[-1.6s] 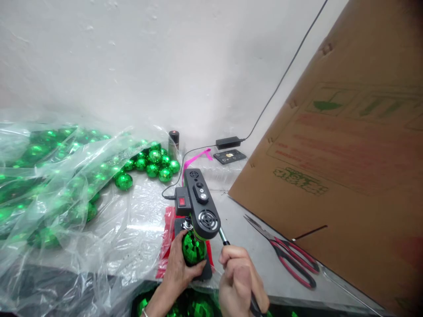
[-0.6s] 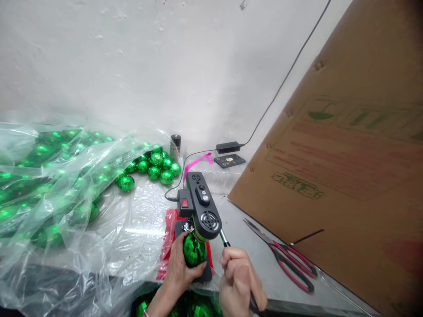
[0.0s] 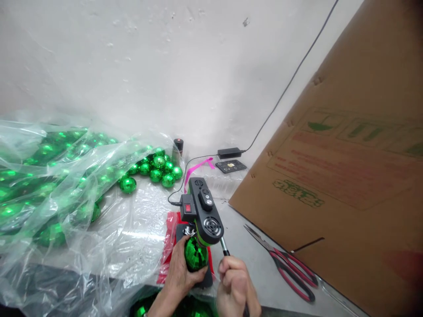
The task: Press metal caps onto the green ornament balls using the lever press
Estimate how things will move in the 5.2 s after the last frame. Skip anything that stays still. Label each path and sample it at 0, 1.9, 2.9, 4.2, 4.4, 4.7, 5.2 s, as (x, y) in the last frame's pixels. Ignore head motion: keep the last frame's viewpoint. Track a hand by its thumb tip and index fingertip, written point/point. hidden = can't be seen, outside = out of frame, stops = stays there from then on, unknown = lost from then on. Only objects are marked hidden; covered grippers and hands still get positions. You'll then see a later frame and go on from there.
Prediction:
press lever with black grip: (236, 282) (242, 259) (248, 267) (251, 263) (251, 263) (249, 266) (243, 274)
green faceted ornament ball: (128, 185) (160, 222) (193, 255) (193, 249) (198, 252) stops
left hand: (200, 265)/(188, 236) (155, 213)/(159, 215) (191, 269)/(181, 240) (192, 258)/(182, 234) (196, 261)/(186, 236) (197, 266)/(187, 237) (197, 266)/(187, 239)
right hand: (238, 269)/(220, 287) (248, 242)/(237, 271) (247, 250)/(236, 278) (250, 244)/(237, 275) (251, 243)/(238, 275) (248, 249)/(236, 278) (244, 262)/(229, 285)

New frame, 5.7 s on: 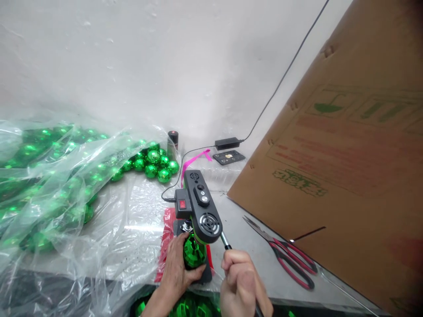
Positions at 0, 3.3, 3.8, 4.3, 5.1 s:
press lever with black grip: (241, 276) hidden hidden (248, 267) (248, 270)
green faceted ornament ball: (164, 176) (164, 176) (166, 174) (156, 220) (187, 244)

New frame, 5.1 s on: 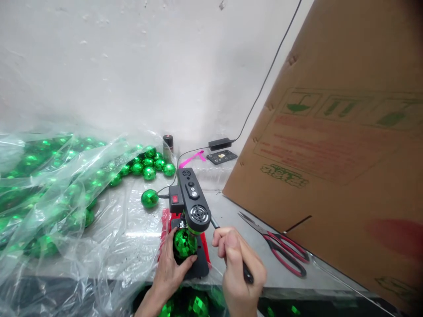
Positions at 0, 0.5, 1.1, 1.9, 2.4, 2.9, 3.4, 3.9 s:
press lever with black grip: (231, 251) (230, 250) (231, 251) (231, 254) (228, 260) stops
green faceted ornament ball: (185, 242) (177, 241) (182, 242) (190, 246) (191, 249) stops
left hand: (190, 252)/(175, 228) (177, 243)/(170, 228) (188, 247)/(175, 228) (196, 256)/(184, 230) stops
right hand: (230, 233)/(221, 264) (229, 233)/(222, 263) (229, 235)/(221, 264) (228, 240)/(217, 265) (227, 251)/(216, 271) stops

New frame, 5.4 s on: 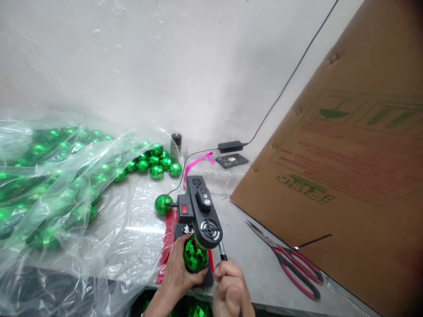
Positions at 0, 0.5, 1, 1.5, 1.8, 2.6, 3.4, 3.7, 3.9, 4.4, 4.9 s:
press lever with black grip: (230, 282) (248, 276) (244, 280) (238, 275) (242, 279) (249, 275) (248, 278) (243, 280) stops
green faceted ornament ball: (196, 254) (176, 282) (150, 313) hidden hidden hidden hidden hidden hidden hidden hidden
green faceted ornament ball: (164, 205) (164, 205) (164, 205) (164, 205) (164, 203) (176, 248) (193, 252) (195, 254) stops
left hand: (200, 267)/(188, 237) (182, 303)/(171, 260) outside/(143, 290) (151, 270)/(154, 265) (173, 204)/(158, 191) (180, 250)/(168, 229) (199, 263)/(186, 235) (200, 264)/(187, 236) stops
right hand: (237, 283)/(218, 297) (250, 256)/(236, 288) (246, 265)/(230, 292) (243, 261)/(228, 289) (241, 263)/(228, 290) (249, 252)/(239, 288) (244, 260)/(233, 290) (242, 268)/(230, 293) (243, 268)/(228, 293) (245, 270)/(228, 295) (247, 271)/(228, 297)

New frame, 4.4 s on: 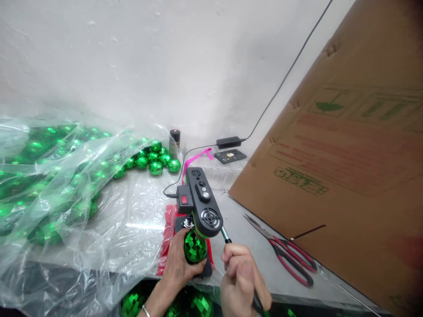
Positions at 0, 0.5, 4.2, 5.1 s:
press lever with black grip: (241, 269) (240, 269) (246, 259) (242, 268)
green faceted ornament ball: (156, 168) (156, 168) (191, 245) (194, 246)
right hand: (243, 257)/(227, 281) (245, 258)/(227, 283) (244, 241)/(232, 271) (239, 258)/(226, 280)

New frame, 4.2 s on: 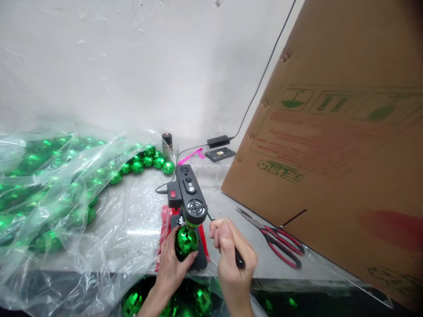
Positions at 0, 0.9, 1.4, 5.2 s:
press lever with black grip: (225, 240) (226, 250) (225, 251) (226, 239)
green faceted ornament ball: (115, 178) (115, 178) (115, 178) (153, 218)
left hand: (190, 249)/(177, 227) (194, 251)/(182, 229) (193, 253)/(182, 230) (150, 211)/(156, 211)
right hand: (223, 225)/(215, 251) (223, 242)/(213, 263) (223, 243)/(213, 264) (223, 223)/(215, 254)

